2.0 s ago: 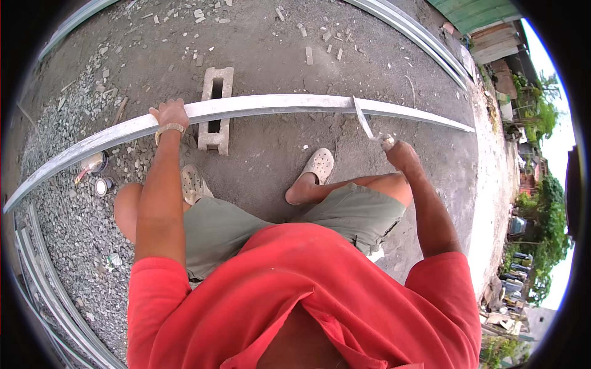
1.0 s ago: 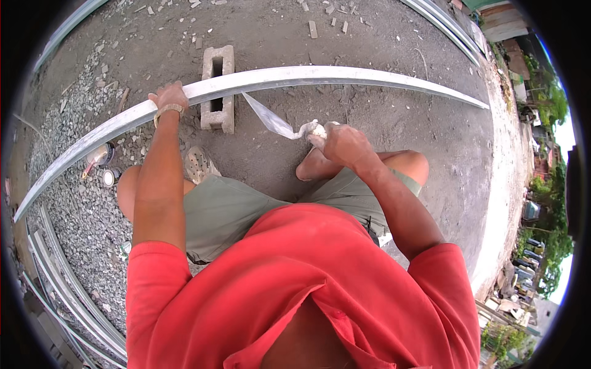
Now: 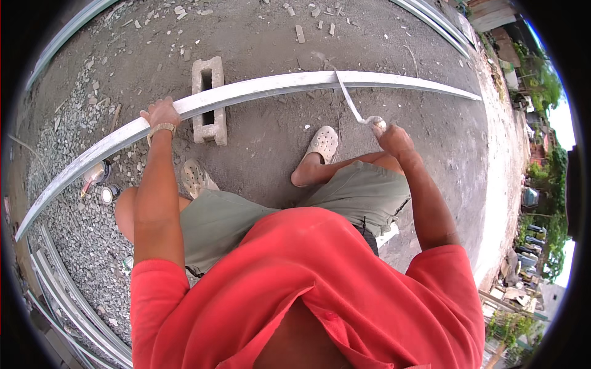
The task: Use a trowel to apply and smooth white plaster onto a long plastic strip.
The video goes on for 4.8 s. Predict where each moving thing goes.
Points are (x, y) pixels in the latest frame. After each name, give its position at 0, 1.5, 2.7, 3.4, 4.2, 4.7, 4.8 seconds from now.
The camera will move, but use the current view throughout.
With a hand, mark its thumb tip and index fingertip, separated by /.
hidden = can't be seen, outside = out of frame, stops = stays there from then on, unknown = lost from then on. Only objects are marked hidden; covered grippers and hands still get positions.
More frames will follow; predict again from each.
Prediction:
metal pointed trowel: (356, 113) (387, 98) (372, 112) (414, 103) (347, 107) (334, 130) (299, 120)
left hand: (171, 115)/(170, 104) (167, 115)/(167, 106) (161, 120)/(162, 111) (158, 123)/(157, 112) (161, 120)/(161, 112) (169, 115)/(168, 107) (169, 116)/(168, 108)
right hand: (368, 126)/(381, 131) (397, 112)/(402, 123) (401, 127)/(407, 132) (425, 117)/(429, 128) (374, 123)/(383, 128) (367, 141)/(376, 136) (339, 138)/(350, 132)

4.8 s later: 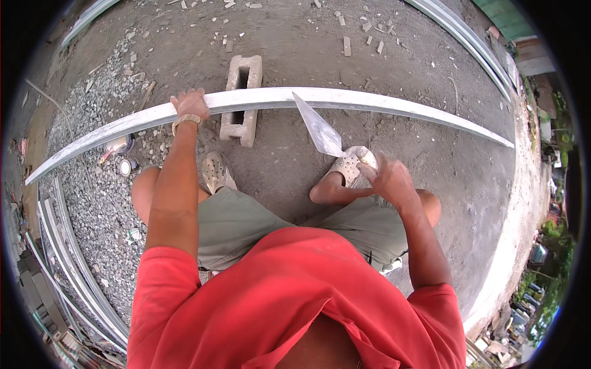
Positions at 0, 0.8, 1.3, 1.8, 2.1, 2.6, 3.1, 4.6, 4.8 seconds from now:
metal pointed trowel: (328, 140) (407, 103) (369, 104) (211, 101) (308, 113) (212, 107) (217, 120) (230, 115) (229, 118)
left hand: (200, 106)/(200, 98) (244, 116)/(249, 88) (175, 128)/(160, 108) (156, 126)/(155, 124) (153, 107)/(156, 110) (258, 116)/(219, 96) (241, 136)/(223, 111) (252, 139)/(229, 106) (247, 142)/(227, 110)
right hand: (364, 168)/(377, 164) (419, 139)/(422, 142) (401, 139)/(399, 131) (262, 123)/(263, 109) (331, 143)/(339, 125) (273, 144)/(278, 126) (260, 165)/(269, 156) (269, 161)/(280, 154) (266, 166)/(276, 158)

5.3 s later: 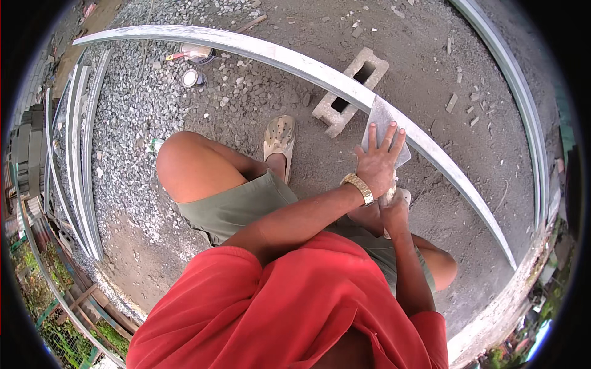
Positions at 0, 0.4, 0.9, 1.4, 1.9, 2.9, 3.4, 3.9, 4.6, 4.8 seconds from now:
metal pointed trowel: (386, 131) (347, 108) (345, 101) (362, 115) (280, 68) (376, 130) (437, 202) (444, 190) (459, 217) (463, 227)
long white strip: (375, 105) (375, 105) (375, 105) (375, 105) (375, 105) (375, 105) (369, 104) (360, 96) (396, 126) (399, 128)
left hand: (389, 168)/(400, 130) (352, 147)/(355, 104) (353, 133)/(345, 91) (366, 152)/(365, 109) (295, 91)/(275, 58) (369, 154)/(375, 117) (358, 121)/(363, 84) (317, 100)/(325, 65) (376, 115)/(377, 101) (376, 112)/(377, 100)
right hand: (380, 192)/(391, 191) (349, 174)/(361, 171) (351, 159)/(362, 156) (363, 176)/(374, 175) (309, 128)/(317, 122) (353, 185)/(357, 184) (419, 208)/(410, 203) (422, 203)/(412, 195) (445, 241)/(445, 246) (447, 241)/(444, 247)

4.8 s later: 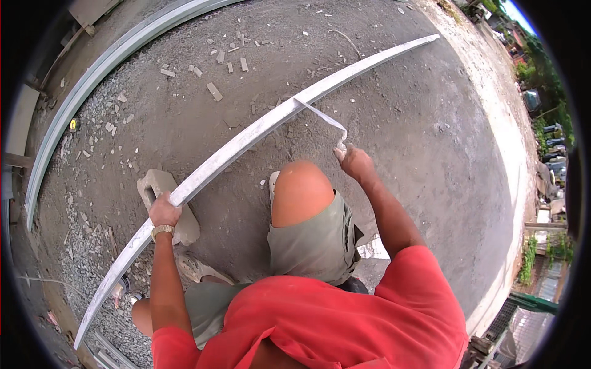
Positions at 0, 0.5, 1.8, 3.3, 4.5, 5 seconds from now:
metal pointed trowel: (331, 123) (343, 108) (332, 76) (291, 100) (230, 150) (298, 92)
long white strip: (226, 154) (227, 155) (207, 197) (188, 174) (196, 167) (197, 167)
left hand: (179, 202)/(170, 198) (176, 206)/(169, 200) (212, 189)/(216, 170) (101, 249)/(93, 237) (119, 227)/(108, 207) (120, 234)/(108, 214)
right hand: (337, 151)/(349, 151) (347, 136)/(357, 140) (306, 92)/(309, 94) (276, 119)/(279, 127) (229, 181)/(239, 179) (278, 114)/(281, 119)

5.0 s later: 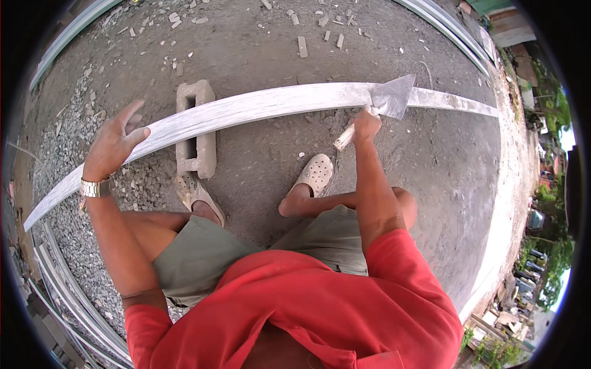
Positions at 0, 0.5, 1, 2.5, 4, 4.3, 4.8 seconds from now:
metal pointed trowel: (389, 101) (387, 101) (373, 101) (383, 110) (373, 94) (340, 93) (350, 90)
long white strip: (254, 105) (259, 105) (257, 106) (247, 108) (262, 103) (265, 103) (269, 100)
left hand: (145, 131)/(140, 101) (157, 130)/(154, 95) (161, 130)/(159, 94) (154, 137)/(150, 102) (167, 127)/(167, 92) (168, 125)/(166, 90) (173, 120)/(171, 86)
right hand: (361, 107)/(359, 113) (360, 113)/(359, 119) (350, 115)/(350, 121) (354, 123)/(353, 128) (354, 117)/(357, 121) (326, 121)/(334, 125) (336, 115)/(342, 119)

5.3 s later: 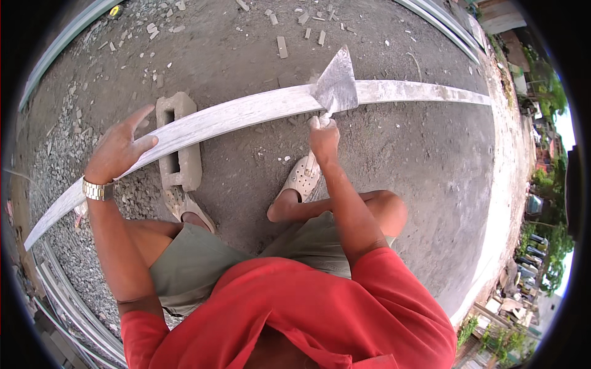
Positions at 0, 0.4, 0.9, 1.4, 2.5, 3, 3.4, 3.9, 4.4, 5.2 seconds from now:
metal pointed trowel: (335, 90) (374, 89) (342, 87) (338, 90) (364, 86) (372, 85) (368, 86) (379, 87) (374, 85) (376, 103)
long white strip: (242, 112) (236, 111) (239, 112) (241, 112) (242, 110) (240, 113) (242, 114) (243, 111) (237, 110) (196, 132)
left hand: (153, 142)/(151, 105) (148, 149)/(145, 111) (151, 145)/(149, 108) (150, 140)/(147, 103) (154, 153)/(152, 113) (153, 149)/(153, 108) (157, 151)/(156, 110) (161, 151)/(163, 109) (163, 152)/(162, 112) (131, 167)/(126, 125)
right hand: (321, 115)/(328, 119) (351, 106)/(355, 113) (330, 112)/(337, 117) (325, 116)/(331, 120) (352, 106)/(358, 112) (342, 109)/(351, 112) (344, 104)/(348, 110) (356, 98)/(354, 106) (348, 96)/(345, 105) (376, 112)/(377, 124)

